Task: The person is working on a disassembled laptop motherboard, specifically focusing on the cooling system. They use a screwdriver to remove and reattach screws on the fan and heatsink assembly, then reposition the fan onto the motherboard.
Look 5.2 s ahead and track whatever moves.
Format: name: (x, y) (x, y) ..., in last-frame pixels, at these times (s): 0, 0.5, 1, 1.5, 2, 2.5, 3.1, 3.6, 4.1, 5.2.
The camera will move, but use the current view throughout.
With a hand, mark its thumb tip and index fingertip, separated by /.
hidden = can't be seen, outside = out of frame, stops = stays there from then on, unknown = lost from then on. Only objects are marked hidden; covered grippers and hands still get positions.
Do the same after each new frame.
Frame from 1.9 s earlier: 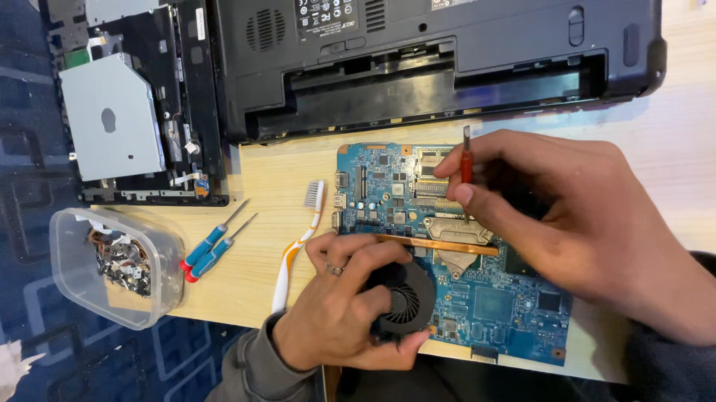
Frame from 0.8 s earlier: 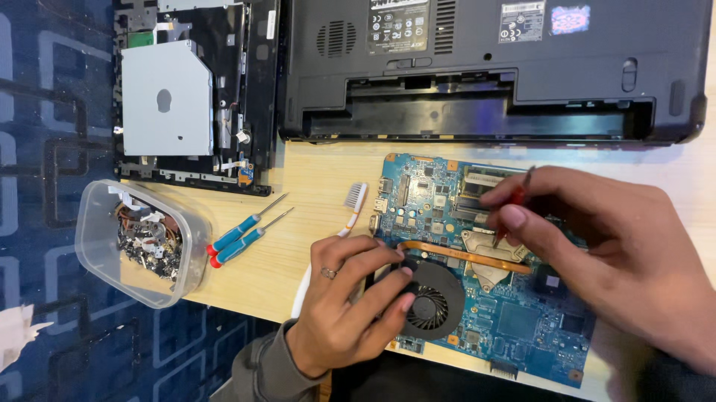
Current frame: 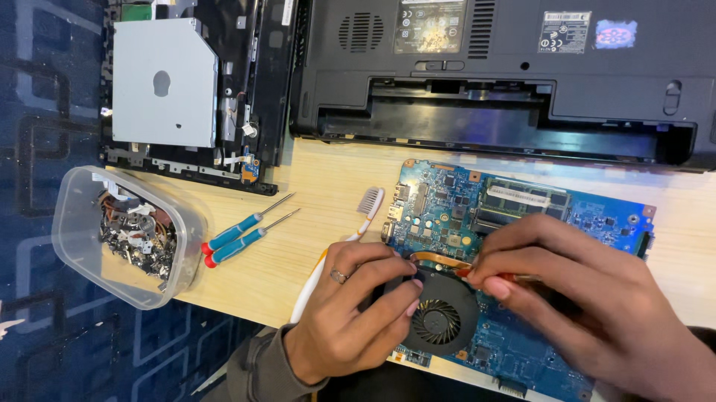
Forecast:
small red screwdriver: (494, 275) (492, 277) (489, 280) (491, 282) (505, 282) (622, 287) (500, 287) (506, 292) (507, 295) (512, 292)
right hand: (496, 286)/(470, 275) (492, 289)/(465, 276) (493, 295)/(460, 277) (496, 296)/(465, 283) (507, 292)/(479, 280) (683, 287)/(638, 282) (508, 305)/(479, 288) (516, 307)/(489, 293) (513, 311)/(484, 289) (518, 309)/(494, 289)

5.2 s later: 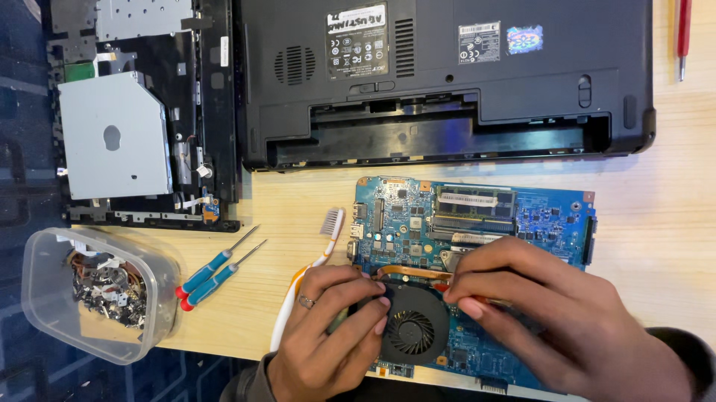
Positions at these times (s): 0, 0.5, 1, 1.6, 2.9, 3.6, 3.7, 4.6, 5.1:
small red screwdriver: (468, 295) (465, 299) (467, 298) (467, 299) (461, 297) (483, 295) (492, 294) (466, 307) (453, 302)
left hand: (378, 327)/(384, 303) (378, 326)/(385, 303) (379, 327)/(385, 301) (378, 328)/(384, 302) (377, 325)/(383, 303) (395, 325)/(396, 300) (413, 311)/(414, 296) (346, 251)/(353, 234) (339, 244)/(345, 226)
right hand: (475, 311)/(452, 294) (471, 316)/(446, 292) (474, 317)/(451, 294) (474, 317)/(452, 299) (470, 315)/(453, 299) (496, 310)/(482, 296) (499, 306)/(486, 295) (462, 325)/(446, 305) (465, 312)/(453, 301)

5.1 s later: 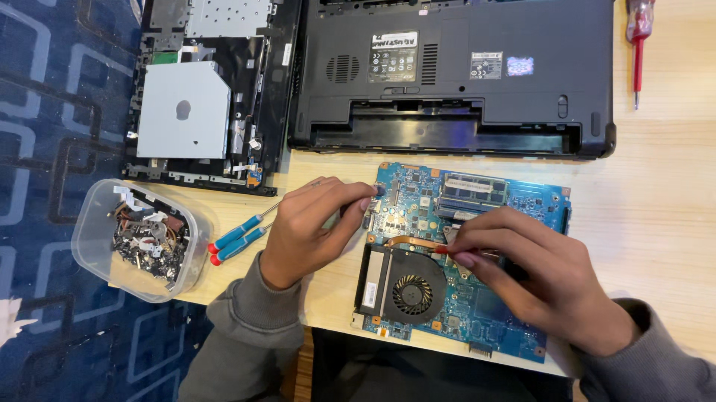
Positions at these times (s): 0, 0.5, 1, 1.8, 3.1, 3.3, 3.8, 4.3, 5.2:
small red screwdriver: (456, 251) (536, 247) (461, 256) (459, 257) (462, 256) (462, 256) (460, 257) (456, 251) (462, 260)
left hand: (367, 204)/(374, 191) (363, 197)/(369, 188) (368, 203)/(376, 192) (372, 203)/(376, 191) (370, 201)/(374, 192) (370, 202)/(374, 192) (369, 204)/(375, 194) (371, 204)/(375, 193) (388, 231)/(395, 222)
right hand: (465, 259)/(456, 251) (560, 246)/(552, 235) (464, 266)/(455, 253) (466, 269)/(447, 252) (467, 267)/(450, 252) (468, 268)/(448, 251) (466, 267)/(447, 253) (466, 264)/(447, 252) (477, 273)/(460, 256)

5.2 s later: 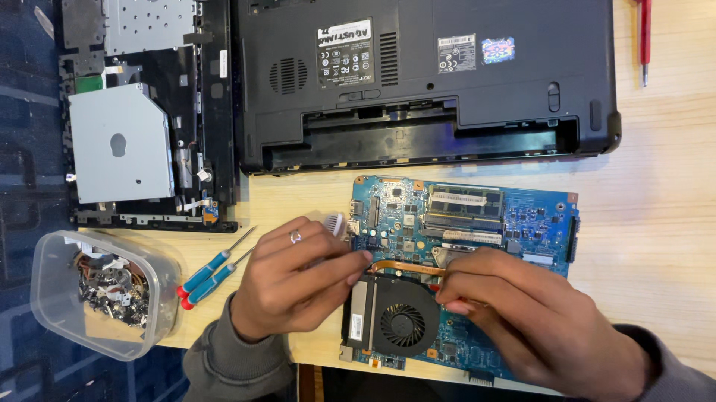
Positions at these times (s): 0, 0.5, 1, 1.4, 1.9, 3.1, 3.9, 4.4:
small red screwdriver: (447, 295) (442, 293) (444, 292) (442, 288) (443, 292) (596, 304) (534, 289) (429, 266)
left hand: (359, 272)/(367, 258) (361, 276)/(367, 258) (357, 270)/(366, 253) (356, 267)/(363, 251) (355, 263)/(365, 249) (351, 264)/(357, 249) (359, 286)/(369, 270) (375, 298)/(369, 279)
right hand: (465, 311)/(444, 290) (460, 312)/(434, 289) (459, 308)/(436, 288) (457, 306)/(434, 283) (455, 307)/(435, 288) (651, 319)/(624, 299) (565, 278)/(548, 268) (453, 256)/(446, 250)

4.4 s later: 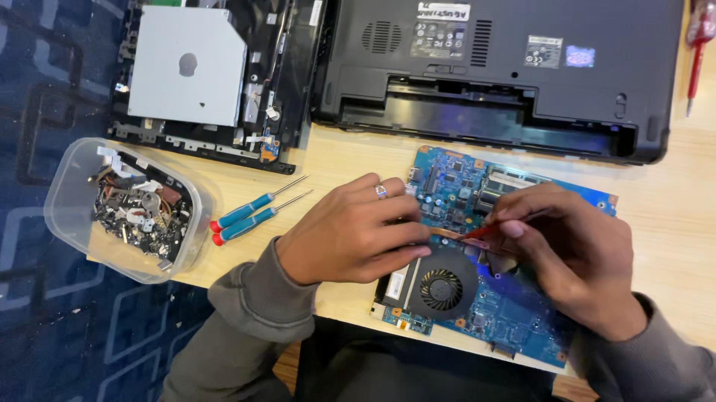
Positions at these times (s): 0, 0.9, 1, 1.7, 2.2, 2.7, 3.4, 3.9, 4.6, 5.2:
small red screwdriver: (488, 231) (460, 249) (457, 251) hidden hidden hidden hidden hidden hidden (463, 241)
black cooling fan with copper heatsink: (440, 285) (438, 285) (437, 286) (444, 295) (448, 297) (446, 300) (449, 302) (444, 303) (445, 314) (446, 315)
blue laptop motherboard: (496, 255) (496, 255) (496, 255) (496, 255) (496, 255) (496, 255) (491, 257) (487, 256) (485, 263) (484, 264)
left hand: (429, 253)/(424, 237) (428, 252)/(419, 238) (424, 245)/(427, 232) (470, 261)/(451, 254) (467, 268)/(481, 241) (486, 269)/(469, 247) (470, 269)/(443, 263) (449, 280)/(454, 264) (459, 280)/(445, 273) (439, 277)/(433, 261)
right hand: (515, 224)/(507, 219) (481, 254)/(469, 249) (475, 257)/(460, 256) (466, 259)/(450, 257) (466, 258)/(459, 246) (469, 254)/(457, 243) (470, 266)/(449, 256) (450, 265)/(428, 269) (451, 283)/(439, 267) (467, 257)/(451, 242)

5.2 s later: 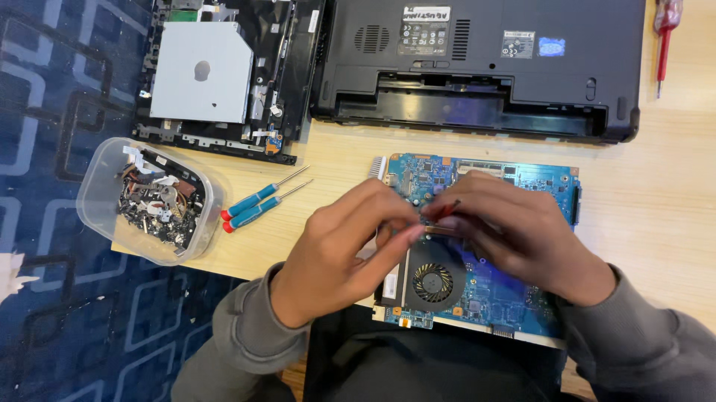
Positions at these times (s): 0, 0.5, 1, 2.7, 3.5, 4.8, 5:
small red screwdriver: (445, 211) (490, 196) (506, 209) (585, 339) (437, 310) (518, 224) (520, 219)
black cooling fan with copper heatsink: (432, 279) (432, 277) (419, 270) (456, 244) (448, 246) stops
blue laptop motherboard: (477, 246) (477, 246) (477, 246) (509, 218) (504, 210) (487, 216) (488, 216)
left hand: (420, 239)/(415, 226) (400, 271)/(404, 259) (405, 317)/(400, 263) (422, 275)/(406, 219) (420, 283)/(403, 220) (413, 280)/(404, 230) (413, 281)/(403, 230)
right hand: (449, 225)/(435, 213) (476, 212)/(468, 197) (513, 212)/(517, 204) (601, 392)/(591, 400) (446, 293)/(448, 312) (523, 202)/(519, 182) (525, 202)/(519, 174)

